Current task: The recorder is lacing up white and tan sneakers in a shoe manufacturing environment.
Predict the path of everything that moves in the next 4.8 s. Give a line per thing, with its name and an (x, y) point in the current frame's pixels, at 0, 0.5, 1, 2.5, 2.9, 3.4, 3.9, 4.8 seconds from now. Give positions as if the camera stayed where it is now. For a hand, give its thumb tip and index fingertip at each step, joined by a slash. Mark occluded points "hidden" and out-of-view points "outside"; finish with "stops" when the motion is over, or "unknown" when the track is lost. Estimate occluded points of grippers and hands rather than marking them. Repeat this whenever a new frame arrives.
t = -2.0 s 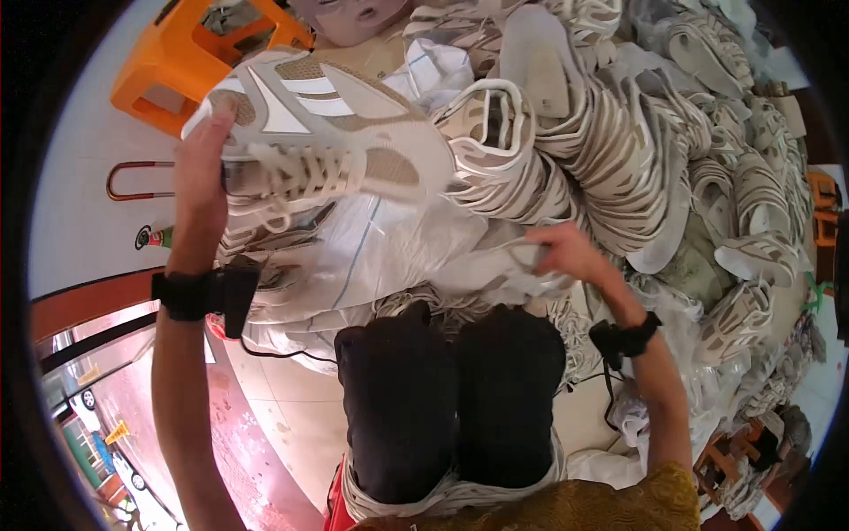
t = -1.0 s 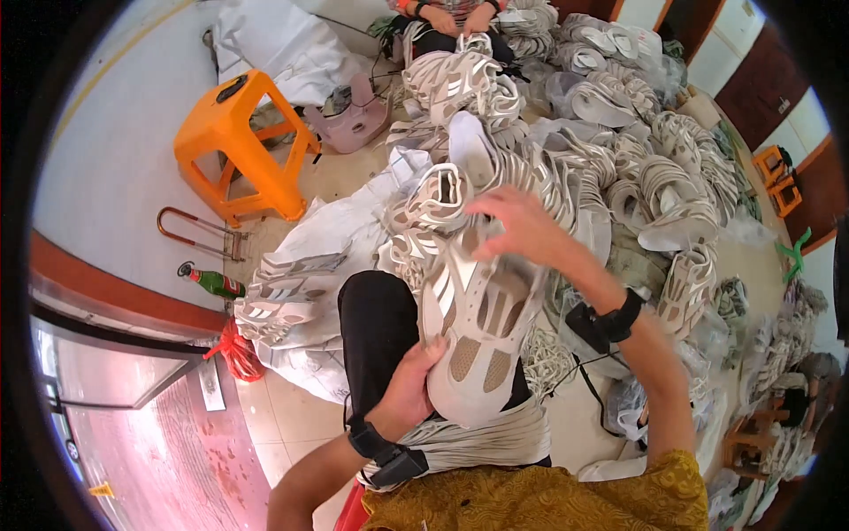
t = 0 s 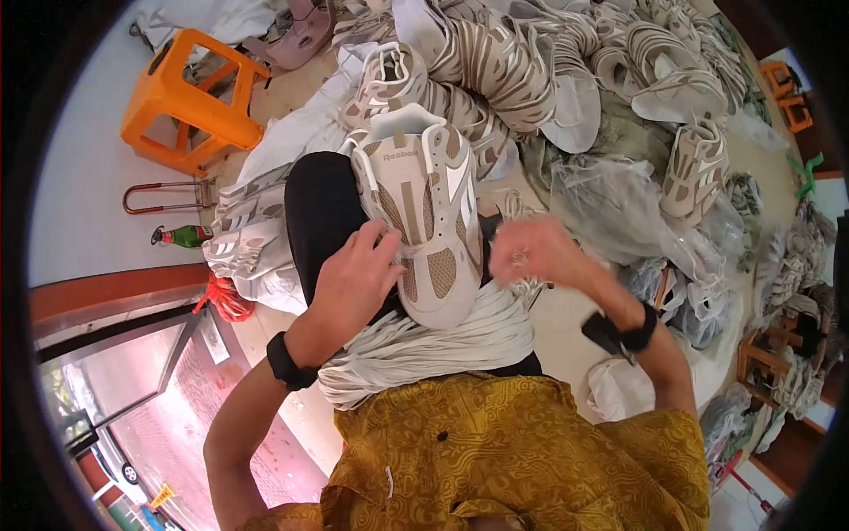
flat off-white shoelace: hidden hidden (558, 252) (432, 293) (446, 295) (436, 253) stops
left hand: (396, 270)/(396, 238) (434, 318)/(433, 301) (435, 350)/(425, 362) (440, 294)/(442, 320) (434, 284)/(455, 281) (426, 279)/(430, 264) (390, 261)/(398, 233) (422, 282)/(429, 266)
right hand: (498, 268)/(497, 257) (513, 316)/(515, 313) (702, 158)/(703, 156) (447, 313)/(421, 276) (450, 309)/(438, 288) (457, 262)/(458, 255) (453, 239)/(457, 235) (460, 235)/(462, 234)

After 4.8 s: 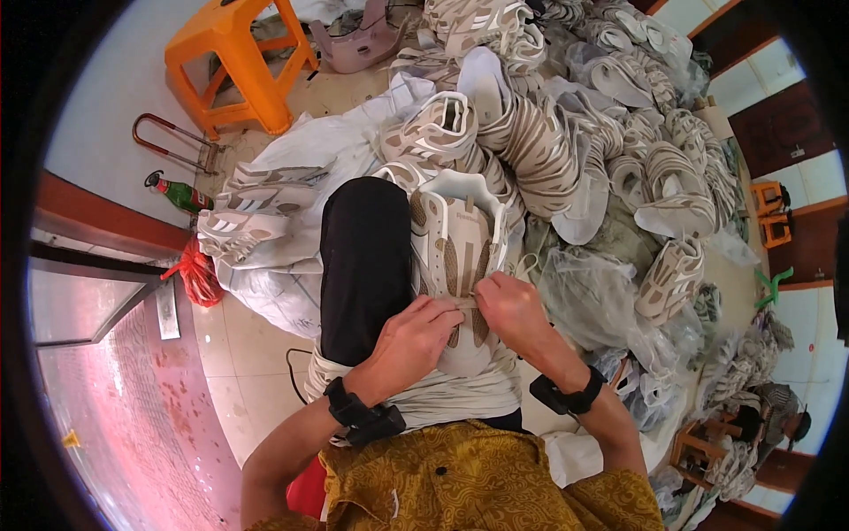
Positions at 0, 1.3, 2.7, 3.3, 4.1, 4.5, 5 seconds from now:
flat off-white shoelace: (466, 303) (463, 303) (462, 302) (459, 297) (455, 291) stops
left hand: (447, 329)/(461, 317) (443, 337)/(459, 320) (448, 351)/(464, 319) (440, 310)/(451, 293) (443, 292)/(441, 285) (431, 295)/(437, 294) (450, 291)/(437, 287)
right hand: (483, 295)/(486, 294) (477, 292)/(475, 291) (474, 291)/(474, 289) (477, 295)/(473, 285) (465, 292)/(463, 277) stops

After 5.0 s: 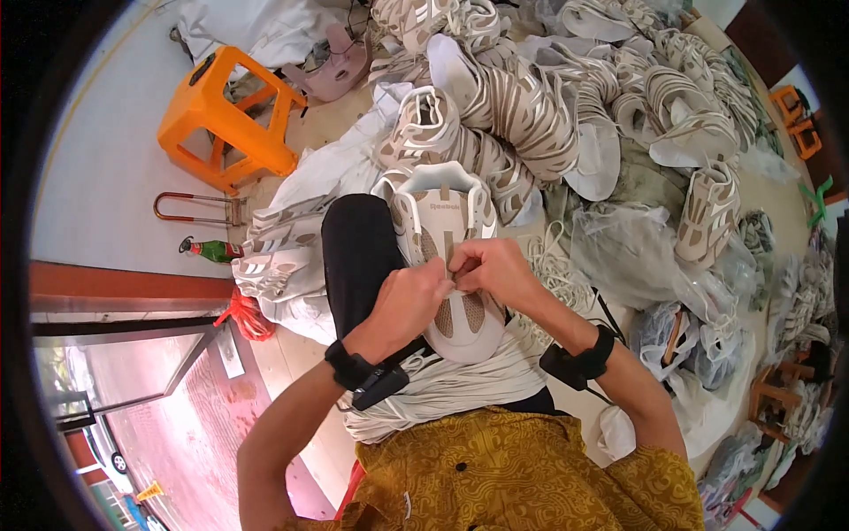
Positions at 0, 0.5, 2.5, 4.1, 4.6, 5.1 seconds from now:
white and tan sneaker upper: (448, 259) (448, 265) (460, 284) (460, 284) (460, 284) (450, 265)
flat off-white shoelace: (451, 279) (430, 278) (507, 291) hidden (443, 278) (437, 287)
left hand: (446, 282)/(433, 281) (403, 292)/(398, 285) unknown
right hand: (462, 283)/(455, 268) (431, 298)/(435, 289) unknown

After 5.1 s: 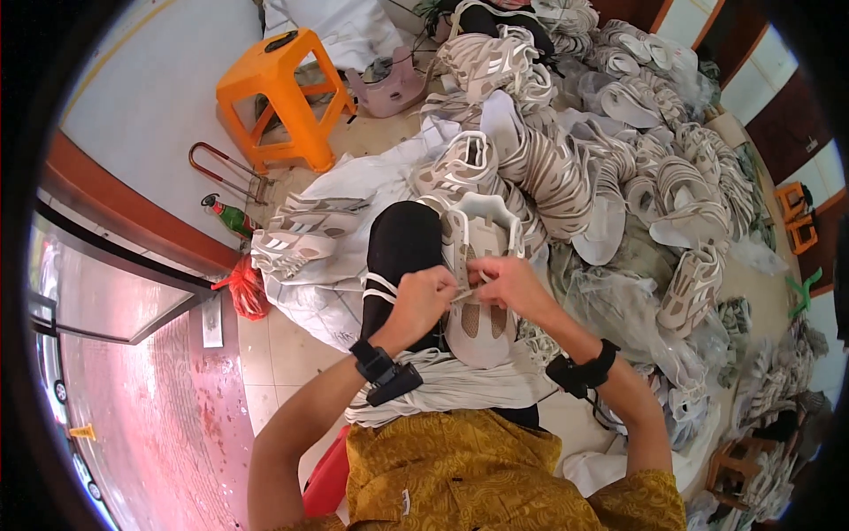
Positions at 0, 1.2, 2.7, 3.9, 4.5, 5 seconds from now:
flat off-white shoelace: (463, 293) (476, 284) (488, 294) (486, 300) stops
left hand: (454, 286)/(453, 288) (458, 298)/(461, 290) (481, 286)/(477, 279) (487, 284)/(475, 292) (489, 292)/(482, 301) (484, 292)/(476, 299)
right hand: (481, 295)/(468, 272) (475, 301)/(466, 272) (502, 306)/(499, 294) (494, 309)/(500, 309) (498, 306)/(503, 288) (500, 304)/(507, 297)

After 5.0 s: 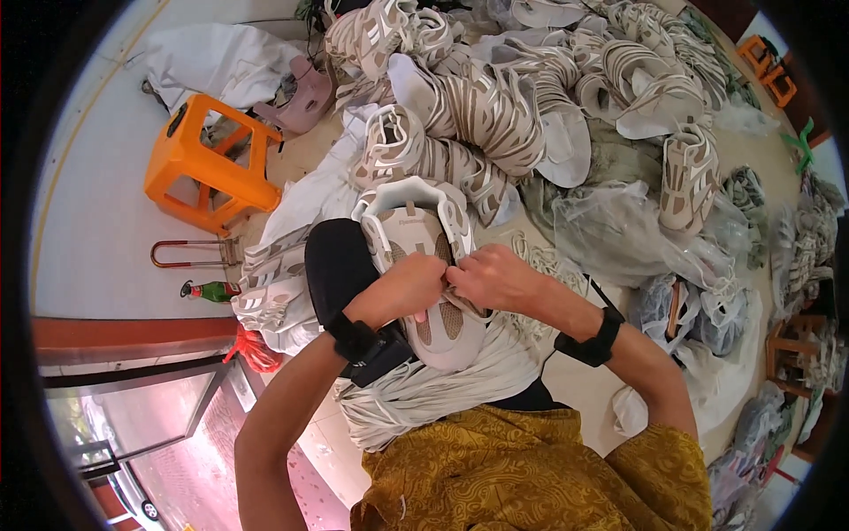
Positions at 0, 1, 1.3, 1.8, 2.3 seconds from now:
flat off-white shoelace: (448, 295) (436, 288) (433, 284) (430, 290) (400, 290)
left hand: (437, 283)/(434, 291) (426, 269)/(419, 273) (421, 262)/(429, 262) (429, 260)/(434, 252) (253, 125)/(280, 129)
right hand: (461, 287)/(465, 278) (450, 286)/(457, 277) (436, 282)/(442, 277) (431, 274)/(440, 268) (427, 270)/(419, 252)

